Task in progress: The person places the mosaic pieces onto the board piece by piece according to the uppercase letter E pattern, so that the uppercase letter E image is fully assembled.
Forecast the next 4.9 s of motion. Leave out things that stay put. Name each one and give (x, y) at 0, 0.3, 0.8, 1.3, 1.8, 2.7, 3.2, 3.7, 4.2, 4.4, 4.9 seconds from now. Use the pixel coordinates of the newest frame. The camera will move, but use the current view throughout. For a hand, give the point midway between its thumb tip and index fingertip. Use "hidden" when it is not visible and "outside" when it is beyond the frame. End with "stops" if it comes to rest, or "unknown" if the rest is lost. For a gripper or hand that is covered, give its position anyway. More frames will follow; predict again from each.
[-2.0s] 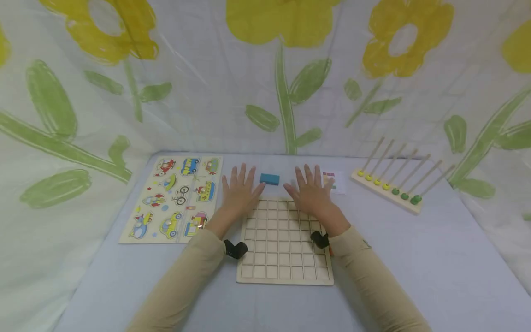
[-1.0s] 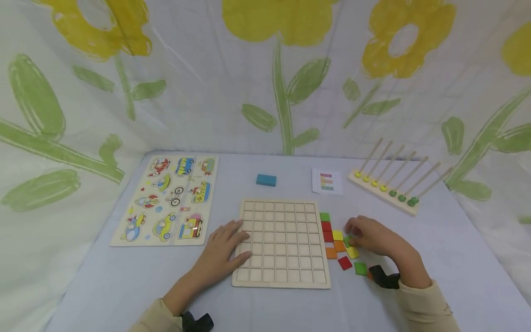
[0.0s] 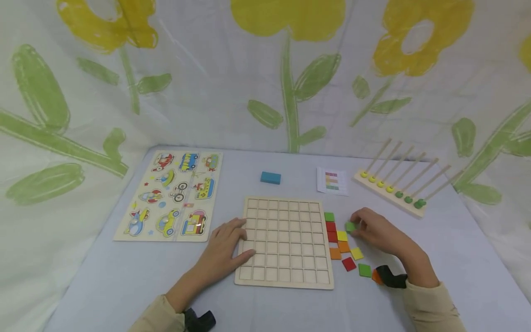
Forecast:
green square tile: (350, 227) (321, 218) (278, 215) (273, 214) stops
left hand: (247, 247) (247, 247) (248, 248) (248, 248) (247, 248) (248, 246) (250, 242) (250, 243) (251, 235) (253, 226) (255, 226)
right hand: (348, 229) (318, 222) (277, 218) (271, 218) (269, 218) (307, 210) (329, 218) (327, 219) (327, 219) (325, 219) (323, 216)

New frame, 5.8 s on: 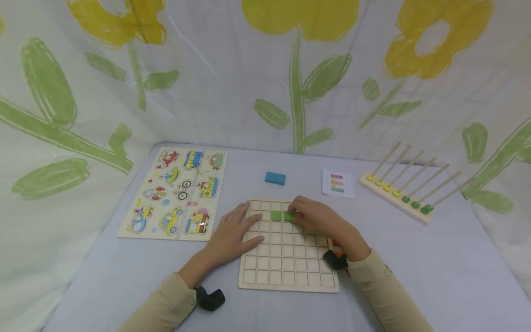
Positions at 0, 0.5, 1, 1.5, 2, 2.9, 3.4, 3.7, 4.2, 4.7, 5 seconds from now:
yellow square tile: (347, 239) (347, 239) (347, 239) (347, 239) (346, 239) (348, 233) (332, 222) (316, 216) (299, 215) stops
right hand: (287, 217) (285, 218) (287, 217) (330, 224) (343, 241) (345, 238) (329, 226) (313, 219) (298, 218) stops

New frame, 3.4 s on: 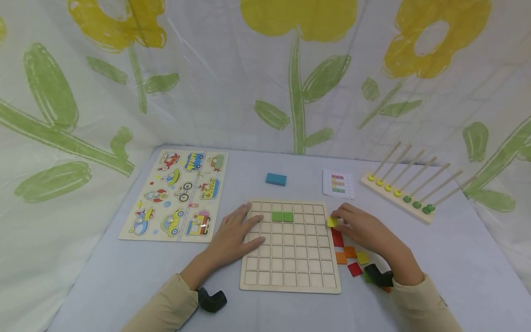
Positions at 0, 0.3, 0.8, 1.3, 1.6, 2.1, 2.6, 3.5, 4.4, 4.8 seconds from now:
yellow square tile: (333, 222) (317, 216) (300, 216) stops
orange square tile: (387, 289) hidden hidden hidden hidden hidden (384, 279) (380, 267) (316, 229) (286, 226)
right hand: (330, 227) (314, 220) (299, 219) (296, 220) (296, 220) (319, 226) (370, 276) (373, 273) (316, 237) (285, 231)

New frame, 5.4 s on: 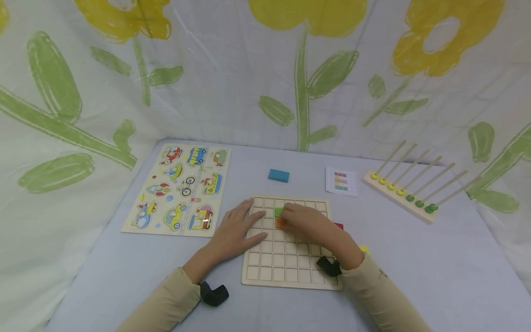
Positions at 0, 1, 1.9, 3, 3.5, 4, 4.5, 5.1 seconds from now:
red square tile: (339, 226) (339, 226) (338, 228) (334, 218) (298, 228) (279, 234) stops
right hand: (279, 227) (279, 226) (337, 230) (330, 225) (296, 235) (278, 239) (277, 240) (287, 236)

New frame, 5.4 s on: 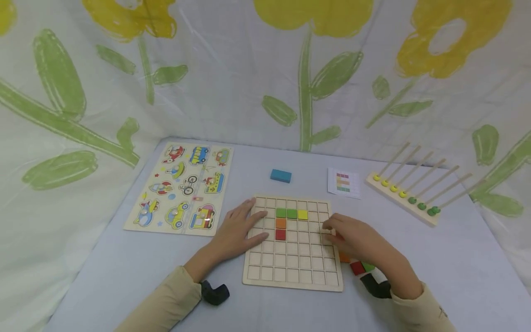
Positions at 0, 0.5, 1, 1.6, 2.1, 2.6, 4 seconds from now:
orange square tile: (353, 251) (353, 251) (352, 248) (355, 244) (334, 233) (300, 232) (292, 236)
right hand: (320, 237) (352, 251) (351, 250) (353, 249) (331, 239) (298, 236) (309, 232)

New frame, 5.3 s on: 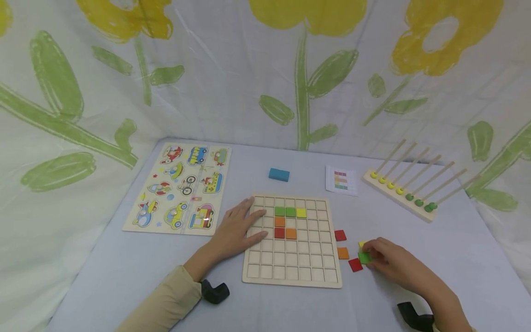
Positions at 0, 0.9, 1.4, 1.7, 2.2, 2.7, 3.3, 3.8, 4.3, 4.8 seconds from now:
green square tile: (364, 257) (362, 252) (318, 236) (306, 234) stops
yellow square tile: (362, 244) (362, 244) hidden hidden hidden hidden hidden (361, 242) (360, 241) (330, 240)
right hand: (361, 260) (361, 255) (317, 241) (304, 238) (300, 238) (299, 238) (341, 241) (355, 246) (355, 244) (329, 246)

